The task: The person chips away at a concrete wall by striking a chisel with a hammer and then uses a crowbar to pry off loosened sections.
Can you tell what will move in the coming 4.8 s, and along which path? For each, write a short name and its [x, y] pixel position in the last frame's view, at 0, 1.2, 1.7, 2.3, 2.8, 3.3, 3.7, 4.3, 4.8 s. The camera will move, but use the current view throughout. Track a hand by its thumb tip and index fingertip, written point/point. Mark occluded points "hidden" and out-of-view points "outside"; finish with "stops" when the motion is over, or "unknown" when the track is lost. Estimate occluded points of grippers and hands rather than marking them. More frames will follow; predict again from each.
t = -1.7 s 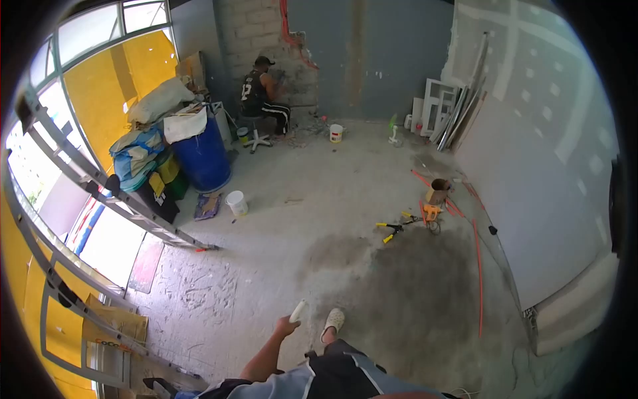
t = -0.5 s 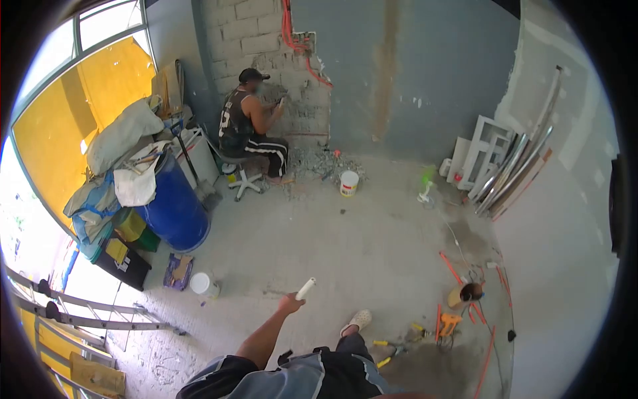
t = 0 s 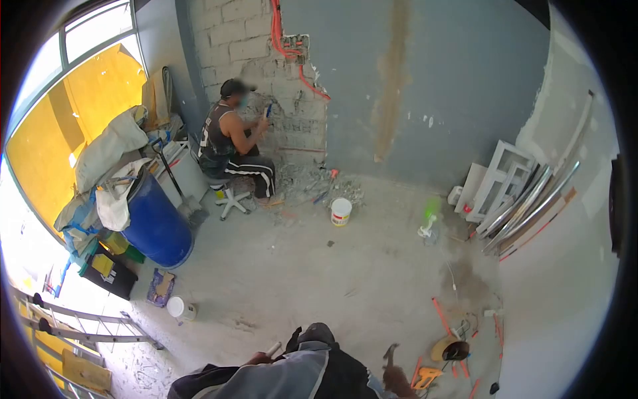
claw hammer with wooden handle: [390, 359] hidden [366, 96] [338, 58] [342, 60] [338, 57] stops
chisel with white handle: [272, 350] [318, 215] [302, 206] [287, 180] [293, 206] [281, 179] [288, 190] [283, 185] hidden
left hand: [275, 357]/[268, 357] [321, 220]/[316, 221] [307, 208]/[303, 212] [293, 181]/[290, 184] [298, 201]/[299, 205] [288, 178]/[286, 183] [295, 188]/[294, 194] [289, 185]/[287, 190] [272, 167]/[272, 170]
right hand: [388, 361]/[385, 364] [403, 222]/[404, 224] [367, 96]/[368, 104] [339, 56]/[338, 64] [341, 60]/[341, 66] [337, 55]/[336, 58] stops

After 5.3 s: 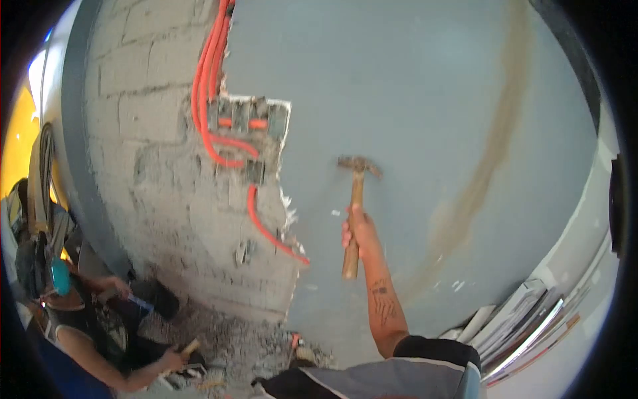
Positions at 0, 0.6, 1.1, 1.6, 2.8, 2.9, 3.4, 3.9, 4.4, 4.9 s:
claw hammer with wooden handle: [356, 204] [357, 202] [325, 252] [308, 332] [343, 270] [339, 266] [317, 256] [301, 214] [283, 199] [288, 186]
chisel with white handle: hidden outside outside outside [290, 289] [285, 272] [284, 235] [272, 228] stops
left hand: [197, 376]/[197, 380] outside outside outside [294, 294]/[287, 296] [289, 280]/[280, 280] [284, 244]/[278, 243] [271, 232]/[274, 239] stops
right hand: [357, 201]/[347, 209] [355, 200]/[346, 203] [318, 266]/[325, 268] [307, 342]/[316, 349] [337, 278]/[338, 287] [338, 271]/[331, 282] [314, 259]/[311, 267] [306, 221]/[306, 222] [289, 205]/[296, 201] [287, 198]/[297, 194]

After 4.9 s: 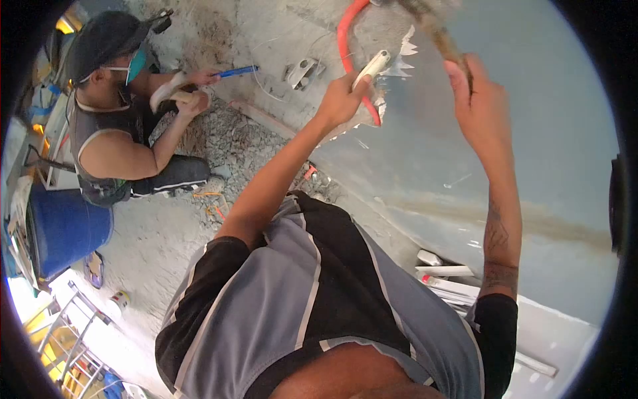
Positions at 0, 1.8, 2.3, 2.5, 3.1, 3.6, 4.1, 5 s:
claw hammer with wooden handle: [449, 50] [391, 175] [388, 231] [375, 251] [385, 250] [390, 249] [373, 254] [341, 263]
chisel with white handle: [371, 70] [313, 135] [295, 199] [276, 211] [259, 300] [265, 257] [231, 309] [219, 246]
left hand: [369, 76]/[362, 83] [306, 143]/[295, 131] [294, 203]/[286, 192] [273, 215]/[264, 207] [269, 297]/[262, 303] [276, 260]/[265, 261] [240, 309]/[239, 312] [224, 251]/[218, 255]
right hand: [438, 67]/[453, 70] [376, 193]/[374, 192] [381, 236]/[375, 249] [371, 254]/[366, 267] [376, 280]/[375, 288] [385, 243]/[384, 246] [338, 258]/[341, 261] [331, 276]/[340, 270]

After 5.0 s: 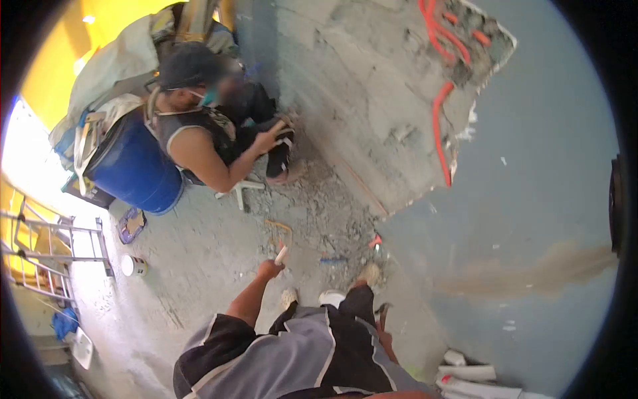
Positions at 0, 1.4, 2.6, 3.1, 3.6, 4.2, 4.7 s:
claw hammer with wooden handle: [382, 321] [374, 259] [380, 243] [381, 233] [391, 248] [412, 236] [402, 191]
chisel with white handle: [280, 256] [342, 292] [339, 273] [348, 224] [359, 201] [378, 175] [369, 140]
small white paint bucket: [332, 298] [327, 296] [328, 283] hidden hidden hidden hidden
left hand: [283, 262]/[275, 264] [336, 295]/[337, 293] [329, 275]/[334, 275] [344, 230]/[345, 226] [358, 204]/[351, 202] [374, 182]/[370, 177] [365, 147]/[367, 150]
right hand: [368, 330]/[378, 329] [369, 267]/[374, 266] [375, 251]/[378, 252] [375, 236]/[378, 238] [385, 248]/[385, 252] [413, 242]/[404, 239] [398, 198]/[398, 198]

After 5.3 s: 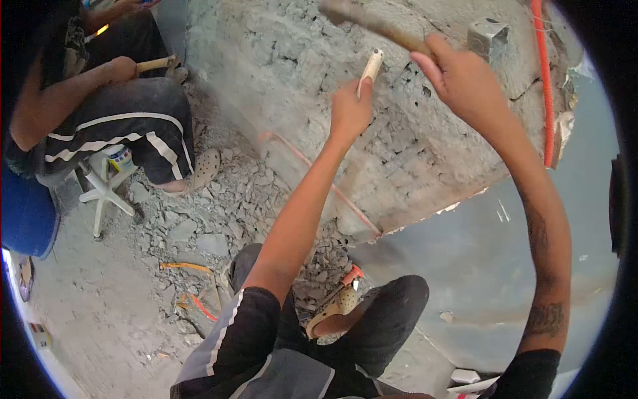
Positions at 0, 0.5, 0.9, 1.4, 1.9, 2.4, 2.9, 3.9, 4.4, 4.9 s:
claw hammer with wooden handle: [409, 42] [463, 24] [423, 158] [431, 172] [448, 151] [445, 159] [484, 162] [410, 145] [426, 155] [447, 174]
chisel with white handle: [370, 72] [365, 68] [394, 106] [400, 98] [396, 94] [396, 95] [395, 83] [398, 99] stops
left hand: [368, 76]/[363, 86] [359, 71]/[357, 87] [386, 118]/[371, 113] [391, 113]/[385, 98] [387, 109]/[379, 96] [390, 111]/[380, 103] [392, 94]/[377, 100] [392, 111]/[380, 103] [392, 108]/[378, 101] [389, 108]/[375, 103]
right hand: [420, 56]/[434, 55] [436, 8]/[460, 27] [417, 161]/[404, 170] [438, 182]/[411, 180] [445, 153]/[421, 156] [435, 152]/[410, 152] [492, 172]/[459, 165] [416, 144]/[392, 156] [428, 159]/[399, 164] [449, 177]/[419, 158]

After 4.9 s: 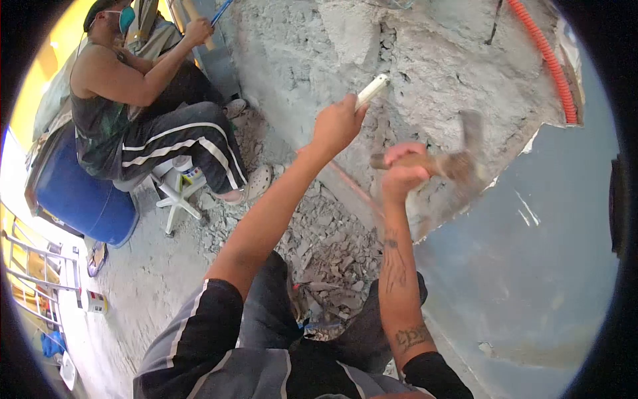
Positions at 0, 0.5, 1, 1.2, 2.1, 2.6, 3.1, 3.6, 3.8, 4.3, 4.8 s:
claw hammer with wooden handle: [431, 164] [394, 139] [458, 159] [441, 158] [400, 138] [400, 129] [412, 129] [409, 130] [487, 103] [481, 114] [416, 164]
chisel with white handle: [371, 92] [371, 92] [408, 116] [384, 98] [368, 88] stops
left hand: [365, 105]/[351, 104] [368, 106]/[353, 106] [405, 135]/[386, 138] [384, 115]/[368, 118] [371, 104]/[358, 111] [370, 99]/[357, 107] [371, 98]/[358, 107] [372, 101]/[357, 109] [372, 101]/[358, 110] [370, 101]/[356, 109] [364, 105]/[353, 105]
right hand: [425, 166]/[398, 150] [393, 132]/[382, 150] [462, 173]/[426, 159] [448, 169]/[414, 160] [397, 127]/[396, 145] [398, 113]/[388, 141] [413, 114]/[406, 148] [411, 114]/[403, 150] [470, 84]/[436, 120] [469, 106]/[428, 124] [422, 156]/[403, 180]

